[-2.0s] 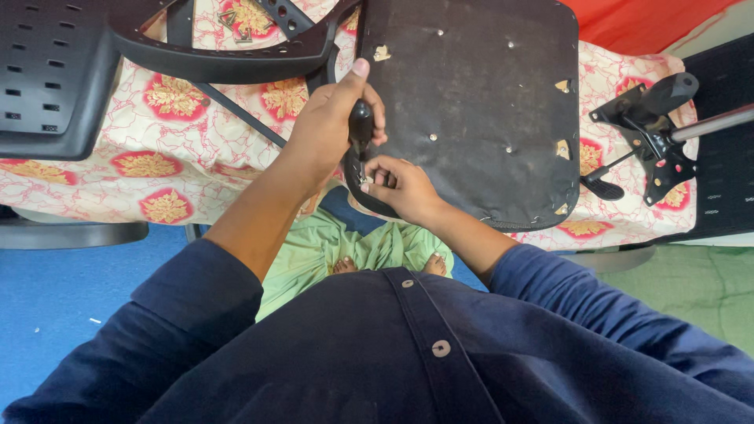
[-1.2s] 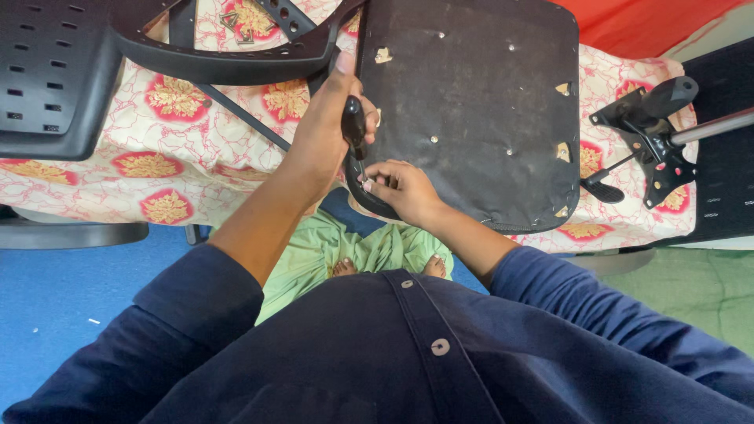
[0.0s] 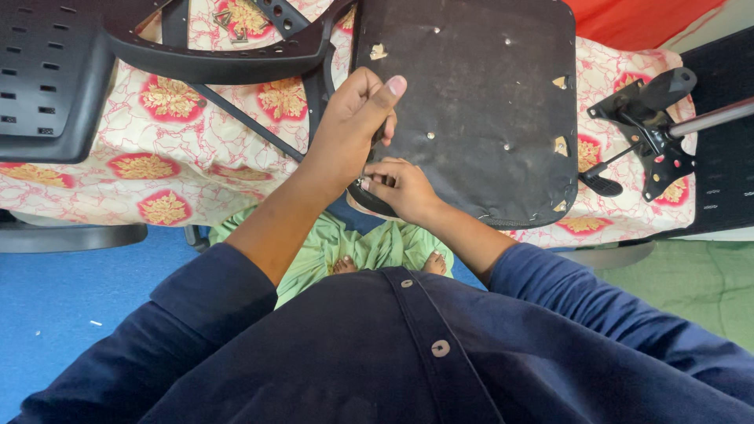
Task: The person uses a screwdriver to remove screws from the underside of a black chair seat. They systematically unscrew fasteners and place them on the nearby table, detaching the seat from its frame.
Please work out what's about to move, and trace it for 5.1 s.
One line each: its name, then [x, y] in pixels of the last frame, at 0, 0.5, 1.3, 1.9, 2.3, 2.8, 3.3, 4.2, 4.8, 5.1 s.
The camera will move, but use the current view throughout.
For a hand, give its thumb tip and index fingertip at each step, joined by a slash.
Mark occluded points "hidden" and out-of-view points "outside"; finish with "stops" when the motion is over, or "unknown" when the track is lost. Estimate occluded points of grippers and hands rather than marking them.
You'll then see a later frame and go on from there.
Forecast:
black-handled screwdriver: [373, 141] [366, 146] [367, 131] [363, 138] [366, 146] [379, 129] [375, 133] [365, 121] [365, 123] [353, 123]
left hand: [394, 83]/[382, 110] [380, 77]/[372, 103] [370, 73]/[385, 116] [364, 82]/[378, 126] [382, 87]/[380, 118] [374, 69]/[387, 110] [370, 74]/[372, 102] [347, 60]/[365, 89] [352, 70]/[375, 78] [332, 62]/[336, 88]
right hand: [363, 187]/[364, 175] [365, 187]/[360, 173] [358, 188]/[373, 186] [426, 170]/[436, 144] [451, 176]/[466, 144] [457, 172]/[471, 140] [459, 172]/[471, 134] [466, 175]/[471, 137] stops

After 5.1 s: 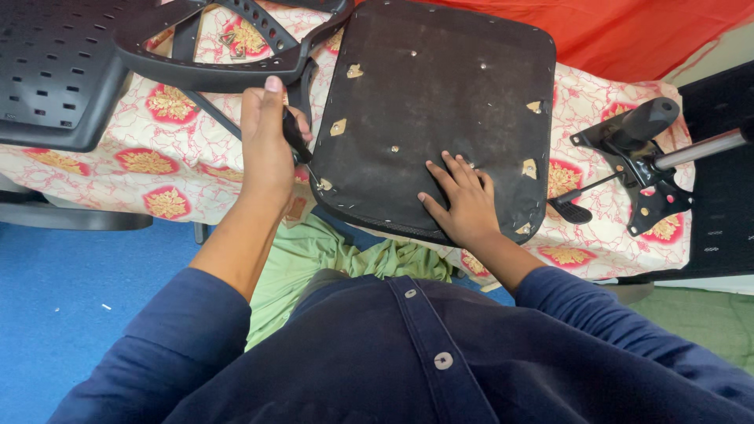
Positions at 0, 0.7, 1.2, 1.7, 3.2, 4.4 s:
left hand: [273, 83]/[282, 106] [270, 83]/[291, 104] [270, 78]/[297, 116] [281, 86]/[290, 108] [259, 78]/[288, 110] [259, 84]/[280, 108]

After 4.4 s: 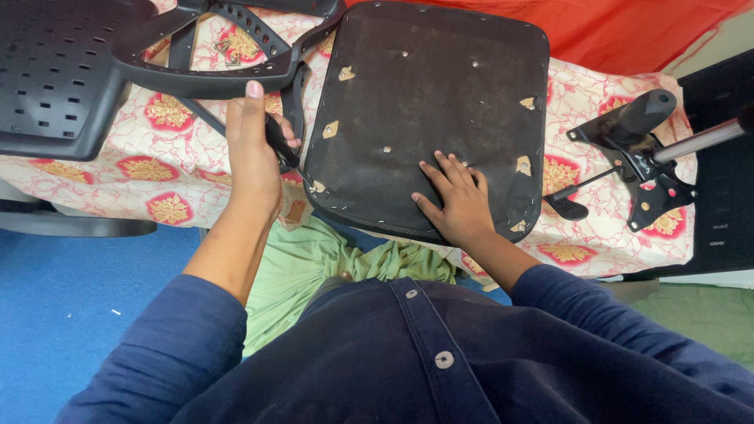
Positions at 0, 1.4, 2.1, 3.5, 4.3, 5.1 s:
left hand: [248, 90]/[271, 113] [258, 88]/[281, 118] [238, 88]/[276, 121] [232, 86]/[267, 112] [252, 85]/[278, 116] [249, 78]/[284, 122]
right hand: [416, 198]/[423, 164] [415, 200]/[422, 167] [415, 199]/[422, 166] [415, 201]/[422, 167] [416, 202]/[422, 168] [441, 199]/[453, 170]

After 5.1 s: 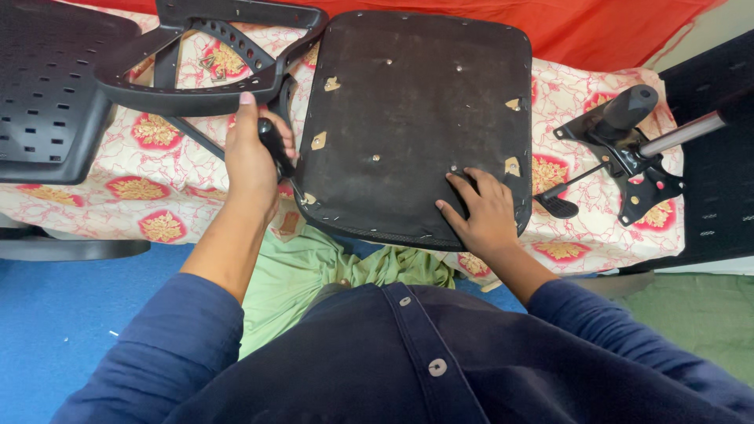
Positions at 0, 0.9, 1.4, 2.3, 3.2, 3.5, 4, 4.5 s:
left hand: [244, 92]/[280, 135] [241, 93]/[263, 123] [230, 100]/[261, 131] [267, 102]/[284, 134] [234, 99]/[255, 120] [265, 102]/[271, 128] [258, 96]/[283, 115] [267, 93]/[277, 120]

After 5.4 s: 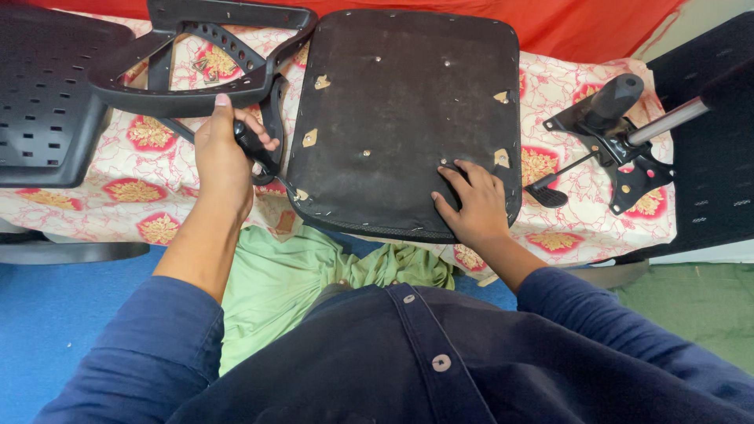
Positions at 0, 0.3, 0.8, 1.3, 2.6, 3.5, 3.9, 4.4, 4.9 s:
black-handled screwdriver: [256, 150] [263, 153] [266, 156] [270, 145] [265, 149] [263, 155] [284, 158] [282, 155] [296, 156]
left hand: [217, 93]/[252, 125] [237, 94]/[246, 120] [250, 103]/[259, 127] [246, 98]/[265, 105] [236, 94]/[265, 125] [234, 98]/[258, 129] [274, 98]/[282, 129] [262, 96]/[285, 136] [295, 103]/[308, 135]
right hand: [436, 198]/[442, 170] [436, 198]/[442, 171] [439, 199]/[445, 172] [439, 199]/[445, 172] [440, 198]/[446, 170] [444, 198]/[450, 170] [444, 206]/[453, 172] [432, 244]/[458, 166] [430, 245]/[459, 167]

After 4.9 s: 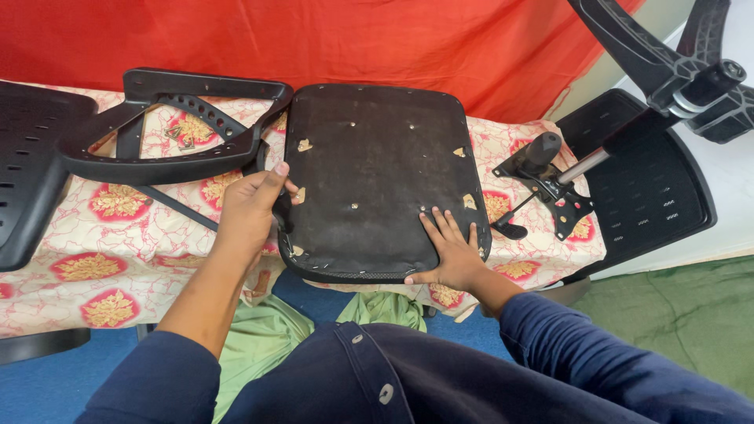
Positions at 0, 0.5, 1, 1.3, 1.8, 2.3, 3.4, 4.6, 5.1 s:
black-handled screwdriver: [283, 213] [284, 217] [278, 210] [277, 211] [274, 215] [262, 212] [267, 219] [261, 216] [259, 216]
left hand: [282, 167]/[293, 194] [285, 162]/[284, 185] [265, 160]/[282, 189] [275, 167]/[284, 189] [264, 162]/[273, 187] [244, 162]/[266, 192] [258, 174]/[269, 198] [251, 168]/[260, 189] [240, 161]/[248, 188]

